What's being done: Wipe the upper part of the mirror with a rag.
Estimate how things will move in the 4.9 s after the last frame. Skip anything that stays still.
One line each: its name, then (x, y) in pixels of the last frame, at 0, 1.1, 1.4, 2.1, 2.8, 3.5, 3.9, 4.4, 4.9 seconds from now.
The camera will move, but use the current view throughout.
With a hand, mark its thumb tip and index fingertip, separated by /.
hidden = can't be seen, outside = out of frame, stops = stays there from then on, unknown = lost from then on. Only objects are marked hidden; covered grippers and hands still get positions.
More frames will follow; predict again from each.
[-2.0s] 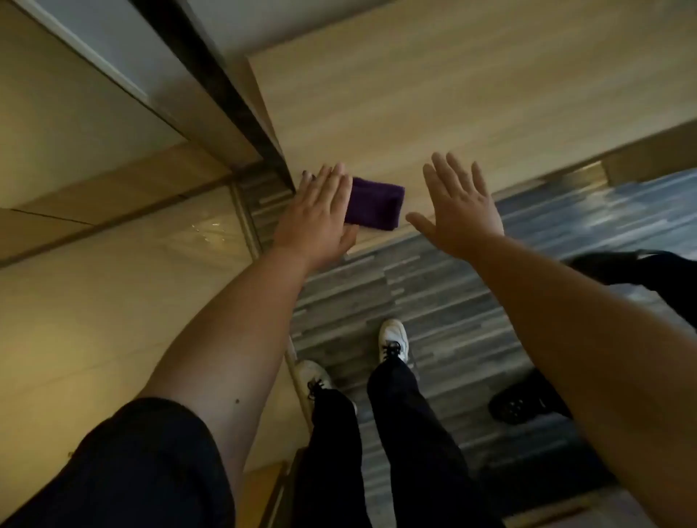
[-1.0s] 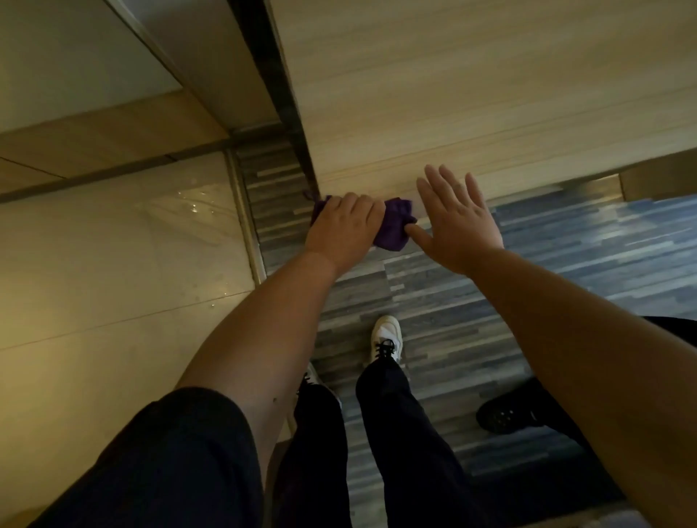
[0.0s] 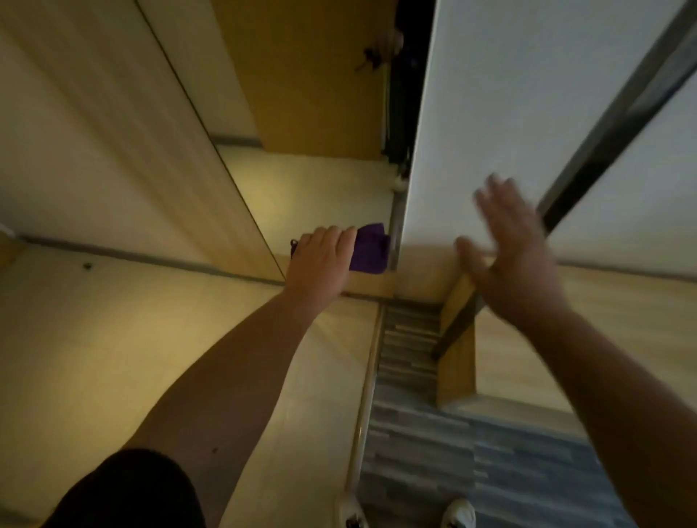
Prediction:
purple rag: (348, 249) outside outside hidden outside hidden hidden outside hidden
left hand: (340, 261)/(346, 234) outside outside unknown
right hand: (473, 234)/(495, 187) outside outside outside outside outside outside outside unknown

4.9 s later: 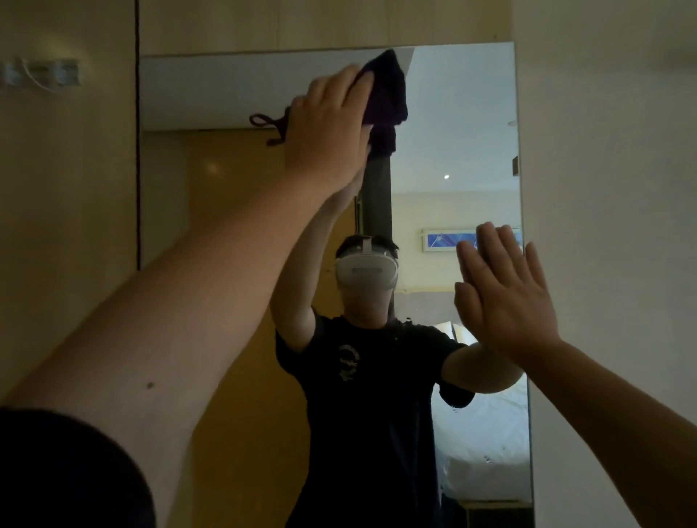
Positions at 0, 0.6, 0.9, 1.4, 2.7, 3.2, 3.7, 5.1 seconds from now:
purple rag: (354, 103) (366, 342) (376, 431) (426, 120) (471, 191) (475, 374) (455, 438) (204, 463)
left hand: (365, 127)/(362, 82) (387, 376)/(389, 319) (390, 437)/(404, 413) (451, 135)/(441, 89) (501, 211)/(494, 168) (495, 401)/(507, 352) (469, 434)/(480, 419) (233, 487)/(230, 435)
right hand: (465, 279)/(469, 239) (467, 278)/(472, 242) (469, 277)/(472, 240) (541, 240)/(548, 211) (541, 279)/(547, 243) (543, 284)/(546, 250) (537, 292)/(538, 259) (275, 443)/(277, 404)

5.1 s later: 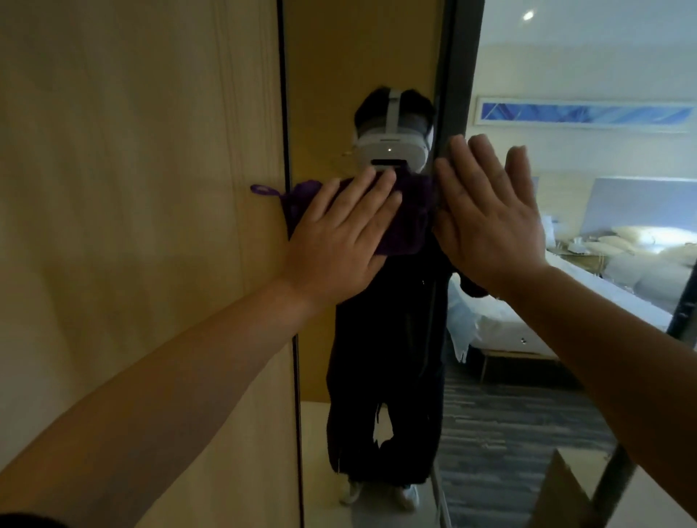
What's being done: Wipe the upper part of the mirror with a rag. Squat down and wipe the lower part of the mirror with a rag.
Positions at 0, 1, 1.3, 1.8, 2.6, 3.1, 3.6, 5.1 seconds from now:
purple rag: (359, 216) (438, 180) (409, 377) (473, 243) (489, 410) (648, 106) (547, 414) (609, 433)
left hand: (391, 242)/(391, 186) (463, 209)/(475, 154) (423, 391)/(446, 361) (475, 242)/(493, 223) (502, 415)/(523, 396) (673, 122)/(691, 78) (563, 426)/(583, 401) (636, 450)/(650, 427)
right hand: (440, 200)/(450, 152) (546, 235)/(566, 188) (550, 238)/(572, 189) (614, 224)/(624, 177) (641, 222)/(667, 174) outside (695, 212)/outside outside

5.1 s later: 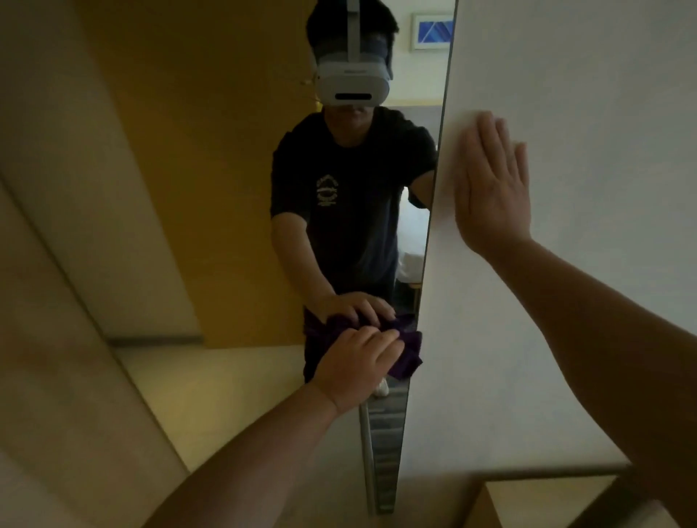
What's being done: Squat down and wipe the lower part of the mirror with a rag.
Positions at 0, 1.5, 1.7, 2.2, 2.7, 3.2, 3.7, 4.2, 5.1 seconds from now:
purple rag: (368, 348) (155, 380) (140, 355) (188, 397) (204, 444) (191, 294) (260, 435) (260, 302) (292, 409)
left hand: (386, 359)/(398, 340) (168, 379)/(159, 369) (159, 360)/(147, 344) (205, 407)/(203, 387) (208, 444)/(222, 428) (226, 312)/(216, 277) (269, 442)/(282, 429) (276, 314)/(274, 284) (295, 416)/(311, 398)
right hand: (462, 170)/(475, 127) (224, 358)/(234, 320) (219, 362)/(232, 323) (226, 355)/(232, 323) (278, 377)/(293, 345) (321, 368)/(335, 343) (322, 367)/(336, 341) (344, 363)/(363, 329) (374, 371)/(398, 334)

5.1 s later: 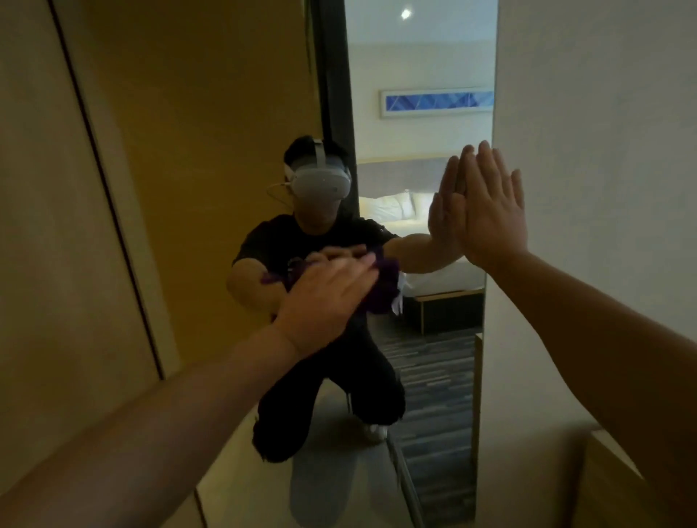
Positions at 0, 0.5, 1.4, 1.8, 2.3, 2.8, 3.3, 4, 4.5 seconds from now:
purple rag: (346, 283) (399, 201) (430, 85) (449, 342) (411, 334) (233, 383) (220, 388) (243, 527) (281, 403)
left hand: (352, 288)/(369, 269) (416, 209)/(426, 174) (458, 97)/(457, 47) (463, 355)/(476, 327) (422, 335)/(435, 315) (239, 384)/(252, 355) (246, 389)/(250, 363) (250, 527)/(269, 501) (300, 411)/(311, 388)
right hand: (454, 192)/(472, 155) (467, 209)/(475, 172) (504, 191)/(525, 152) (507, 190)/(524, 153) (503, 245)/(513, 212) (325, 386)/(315, 350) (298, 376)/(291, 346) (300, 382)/(289, 349) (362, 355)/(360, 324)

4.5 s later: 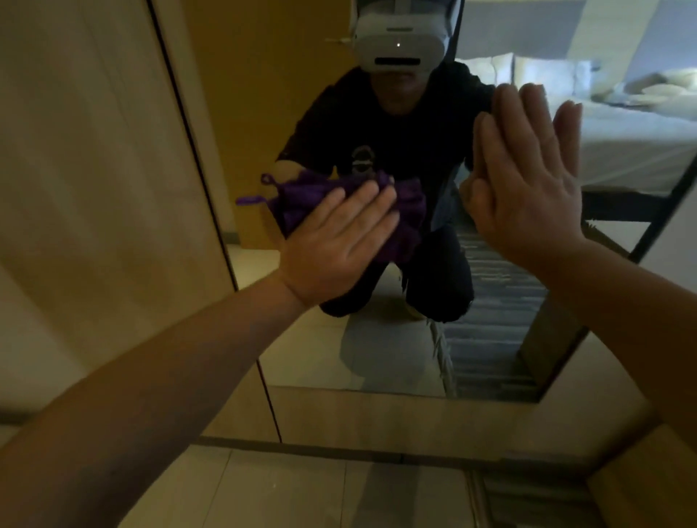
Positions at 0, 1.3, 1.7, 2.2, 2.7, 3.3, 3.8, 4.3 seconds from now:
purple rag: (348, 220) (392, 386) (441, 341) (478, 309) (461, 359) (576, 264) (462, 410) (535, 377)
left hand: (371, 236)/(392, 207) (399, 392)/(424, 382) (461, 332)/(472, 323) (493, 321)/(520, 301) (477, 367)/(492, 359) (602, 283)/(638, 251) (472, 437)/(471, 427) (557, 337)/(558, 323)
right hand: (482, 167)/(495, 108) (508, 268)/(534, 227) (561, 276)/(575, 232) (580, 262)/(626, 221) (586, 267)/(620, 222) (657, 233)/outside (664, 234)/outside outside

